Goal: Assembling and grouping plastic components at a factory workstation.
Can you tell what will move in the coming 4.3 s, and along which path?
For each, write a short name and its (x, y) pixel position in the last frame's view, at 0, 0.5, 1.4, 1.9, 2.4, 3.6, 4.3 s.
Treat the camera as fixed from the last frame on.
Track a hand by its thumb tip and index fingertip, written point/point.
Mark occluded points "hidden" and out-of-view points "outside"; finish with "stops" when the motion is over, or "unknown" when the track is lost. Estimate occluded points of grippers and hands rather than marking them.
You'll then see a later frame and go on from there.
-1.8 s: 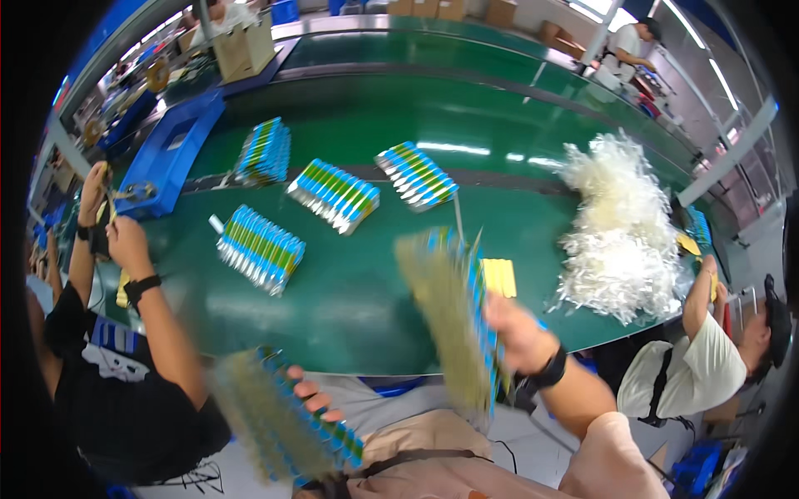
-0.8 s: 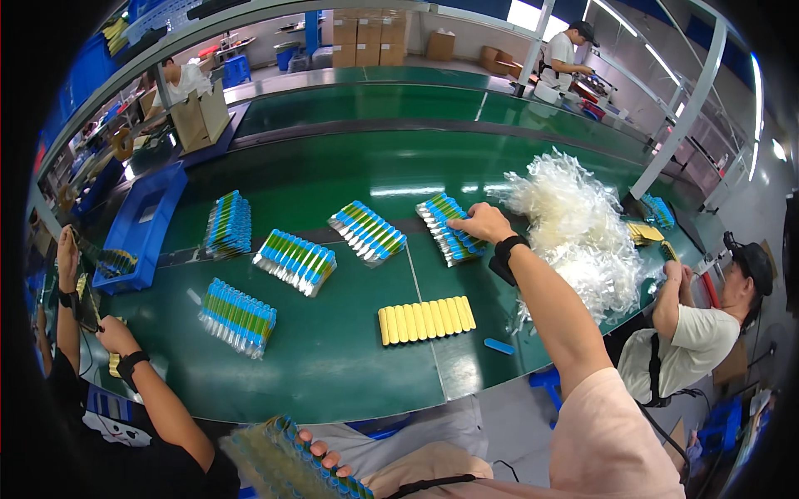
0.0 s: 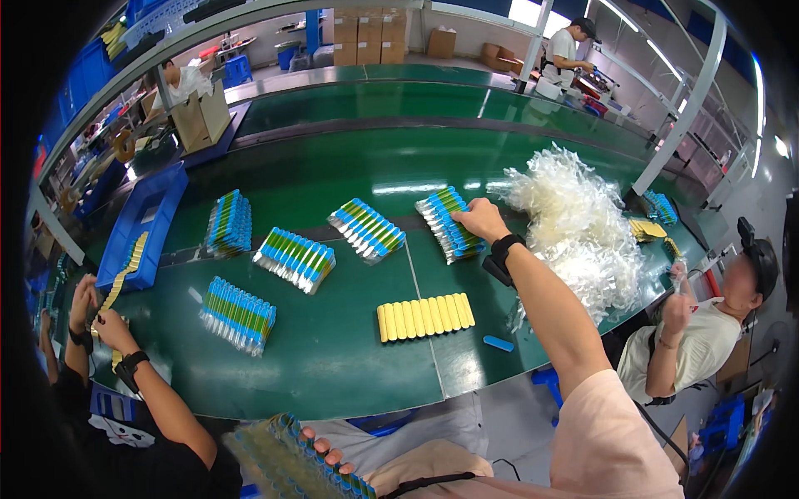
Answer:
long stack of blue-green plastic strips: (315, 459) (337, 443) (359, 441) (371, 459) (368, 449) (316, 363) (312, 359)
stack of blue-green plastic strips: (282, 462) (307, 454) (330, 452) (341, 471) (333, 463) (267, 477) (297, 472)
thin stack of blue-green plastic strips: (251, 464) (278, 460) (304, 461) (316, 481) (302, 473) (242, 485) (271, 480)
left hand: (280, 441)/(308, 432) (285, 435)/(319, 410) (287, 452)/(322, 416) (296, 486)/(329, 447) (277, 462)/(299, 418) (228, 471)/(239, 428) (241, 465)/(277, 417)
right hand: (453, 215)/(468, 212) (377, 343)/(363, 329) (363, 413)/(341, 413) (364, 466)/(341, 440) (365, 448)/(353, 418) (308, 348)/(323, 330) (348, 404)/(353, 346)

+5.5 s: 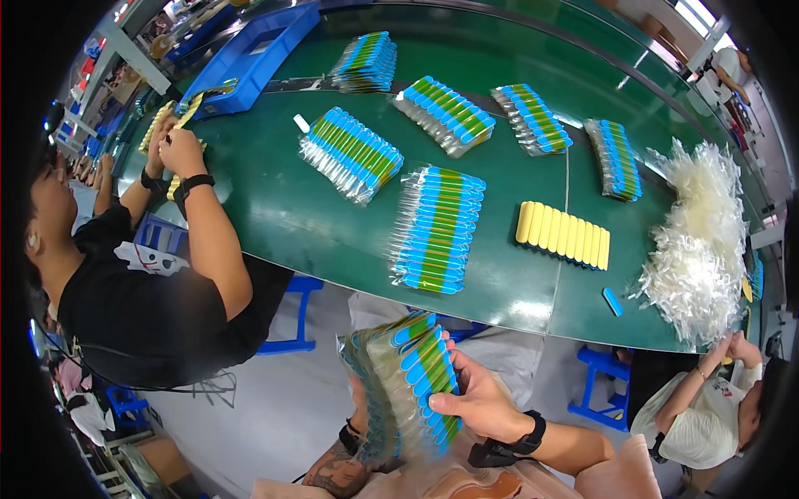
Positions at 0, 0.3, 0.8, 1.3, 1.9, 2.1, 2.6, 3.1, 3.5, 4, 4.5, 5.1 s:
stack of blue-green plastic strips: (418, 384) (419, 375) (493, 368) (509, 367) (430, 307) (339, 245) (309, 232) stops
thin stack of blue-green plastic strips: (371, 399) (362, 387) (350, 358) (332, 329) (313, 364) (305, 399) (311, 406) (313, 402) (373, 395) (488, 368) (514, 312) (570, 353)
left hand: (347, 363)/(422, 323) (335, 354)/(405, 324) (304, 337)/(348, 313) (307, 331)/(322, 298) (287, 364)/(302, 327) (282, 394)/(295, 358) (284, 400)/(302, 367) (286, 388)/(307, 357) (361, 334)/(406, 355) (483, 352)/(511, 379) (468, 330)/(521, 345) (513, 341)/(517, 306)
right hand: (425, 397)/(418, 369) (423, 402)/(434, 347) (516, 374)/(479, 360) (531, 367)/(492, 343) (429, 303)/(419, 267) (316, 237)/(330, 224) (296, 242)/(319, 216) (299, 235)/(317, 210) (410, 402)/(384, 352) (498, 359)/(488, 345) (537, 293)/(520, 268) (587, 334)/(573, 316)

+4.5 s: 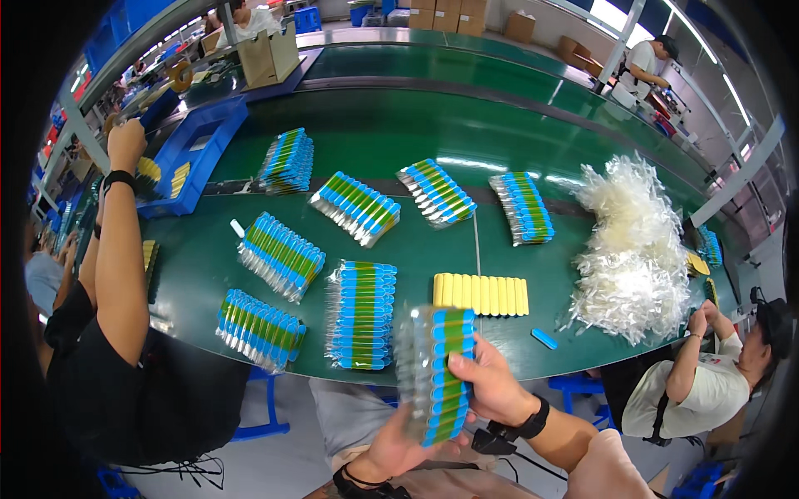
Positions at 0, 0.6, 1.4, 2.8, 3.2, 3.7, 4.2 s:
thin stack of blue-green plastic strips: (436, 374) (505, 395) (478, 382) (359, 147) stops
left hand: (401, 396)/(456, 398) (450, 396)/(447, 366) (444, 374)/(430, 332) (462, 381)/(451, 350) (462, 380)/(453, 348) (460, 375)/(445, 353) (451, 396)/(448, 376)
right hand: (446, 356)/(433, 337) (519, 375)/(504, 362) (485, 370)/(471, 351) (369, 137)/(383, 126) (366, 196)/(368, 187) (386, 374)/(355, 339) (381, 357)/(379, 349)

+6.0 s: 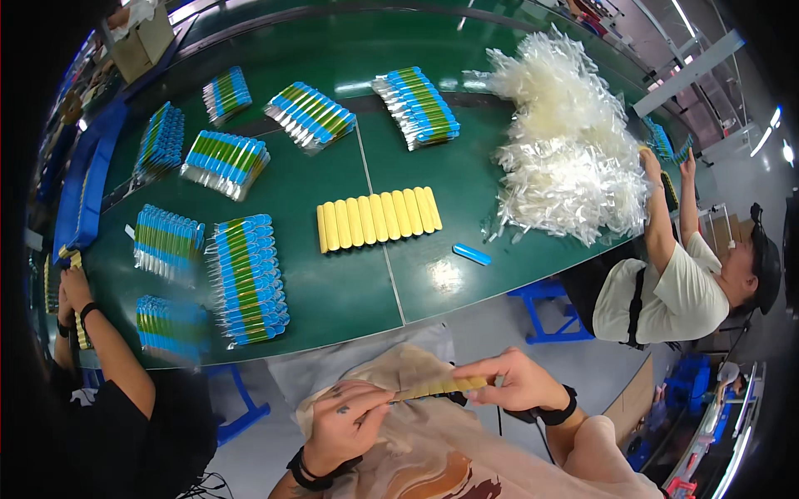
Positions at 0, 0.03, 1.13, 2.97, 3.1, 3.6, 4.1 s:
yellow-backed blue-green plastic strip: (437, 388) (425, 391) (400, 337) (401, 338) (402, 333) (358, 325) (363, 319)
small blue plastic stick: (472, 254) (472, 254) (472, 254) (458, 272) (466, 268) stops
left hand: (385, 404)/(386, 395) (383, 405)/(385, 396) (341, 362)/(354, 332) (351, 364)/(353, 343) (353, 347)/(356, 330) (351, 328)/(348, 322) (349, 324)/(346, 319)
right hand: (470, 395)/(452, 380) (470, 395)/(456, 382) (464, 320)/(447, 309) (476, 285)/(466, 267) (463, 277)/(455, 248) (364, 326)/(362, 318) (369, 328)/(374, 314)

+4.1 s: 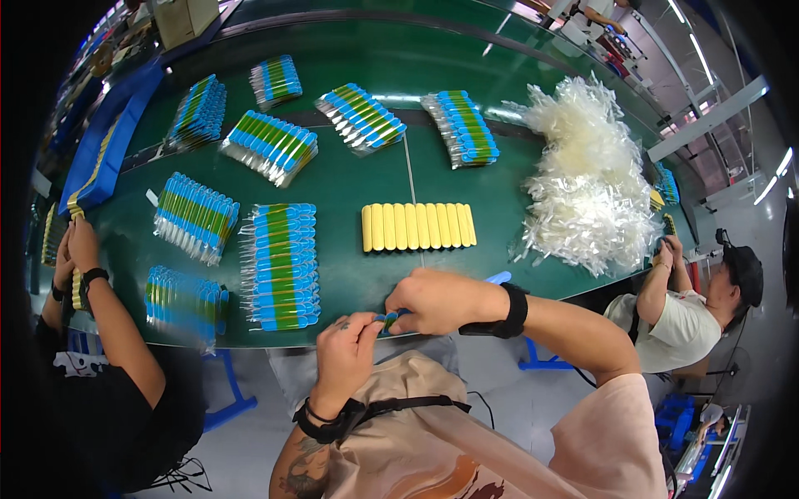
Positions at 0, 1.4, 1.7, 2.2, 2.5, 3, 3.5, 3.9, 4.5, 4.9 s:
yellow-backed blue-green plastic strip: (392, 321) (417, 318) (416, 326) (444, 252) (423, 234) stops
yellow-backed blue-green plastic strip: hidden hidden hidden hidden hidden hidden hidden hidden (287, 309) (215, 221)
clear plastic film scrap: hidden hidden hidden (427, 319) (427, 319) (367, 321) hidden hidden hidden hidden
left hand: (377, 323)/(375, 319) (380, 345)/(387, 317) (376, 354)/(384, 340) (390, 253)/(391, 240) (376, 239)/(375, 197) (378, 332)/(361, 305) (377, 336)/(373, 322) (351, 363)/(346, 356) (285, 319)/(284, 313) (190, 243)/(190, 236)
right hand: (398, 329)/(403, 316) (451, 339)/(440, 303) (478, 337)/(466, 330) (487, 239)/(488, 224) (454, 235)/(466, 206) (384, 331)/(381, 320) (689, 219)/(693, 221) (577, 215)/(584, 205) (316, 315)/(333, 307) (311, 312)/(333, 308)

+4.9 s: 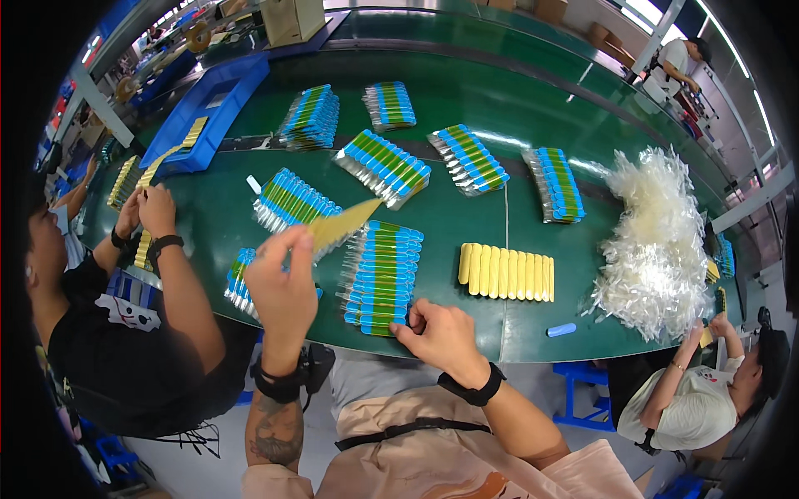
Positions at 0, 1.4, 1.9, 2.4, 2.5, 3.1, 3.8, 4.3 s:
yellow-backed blue-green plastic strip: (335, 227) (494, 396) (486, 372) (484, 375) (480, 377) (488, 373) (492, 354) (463, 341)
small blue plastic stick: (562, 329) (562, 329) (562, 329) (533, 334) (492, 341) (558, 334) (548, 338) (558, 334)
left hand: (306, 241)/(306, 234) (444, 400)/(462, 391) (427, 384)/(440, 373) (434, 390)/(426, 391) (442, 393)/(433, 400) (434, 385)/(444, 367) (452, 351)/(452, 345) (456, 345)/(452, 341)
right hand: (397, 326)/(417, 326) (545, 405)/(528, 394) (538, 375)/(535, 358) (513, 359)/(521, 349) (486, 363)/(490, 353) (557, 337)/(561, 333) (550, 339)/(555, 327) (472, 364)/(475, 346)

